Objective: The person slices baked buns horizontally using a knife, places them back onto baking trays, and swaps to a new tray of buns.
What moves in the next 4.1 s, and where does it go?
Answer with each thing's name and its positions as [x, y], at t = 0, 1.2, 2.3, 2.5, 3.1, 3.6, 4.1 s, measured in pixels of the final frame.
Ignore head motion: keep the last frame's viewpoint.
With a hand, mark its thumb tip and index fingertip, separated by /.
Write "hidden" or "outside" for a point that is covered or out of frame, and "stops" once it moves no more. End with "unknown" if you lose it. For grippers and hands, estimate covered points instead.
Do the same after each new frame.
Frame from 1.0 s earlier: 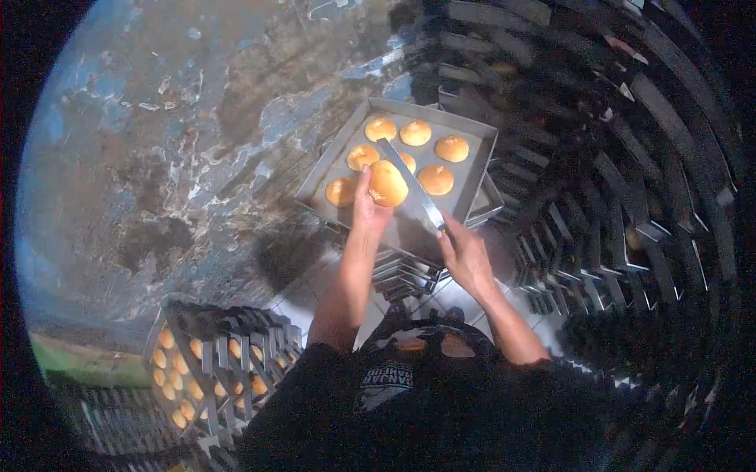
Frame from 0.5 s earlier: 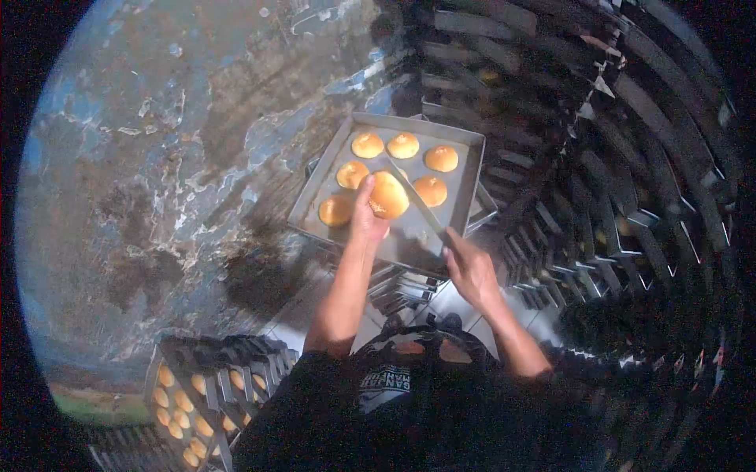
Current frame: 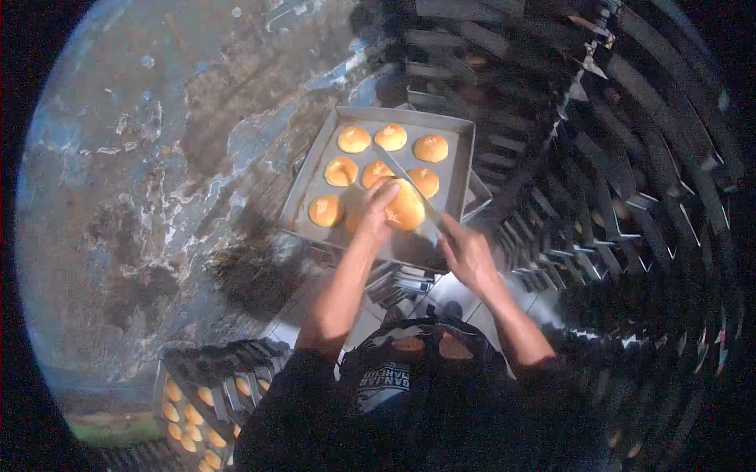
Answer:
long knife: [418, 196] [423, 194] [424, 207] [431, 226] [425, 234] [515, 251] [444, 226]
round golden bun: [402, 204] [404, 196] [423, 205] [417, 206] [418, 210] [424, 230] [424, 230]
left hand: [394, 185]/[396, 177] [390, 180]/[387, 172] [415, 188]/[408, 173] [410, 188]/[402, 172] [412, 190]/[403, 179] [401, 199]/[396, 196] [381, 229]/[364, 209]
right hand: [442, 238]/[444, 213] [441, 230]/[444, 210] [445, 241]/[446, 220] [452, 260]/[452, 241] [443, 264]/[441, 246] [518, 291]/[514, 288] [464, 279]/[461, 275]

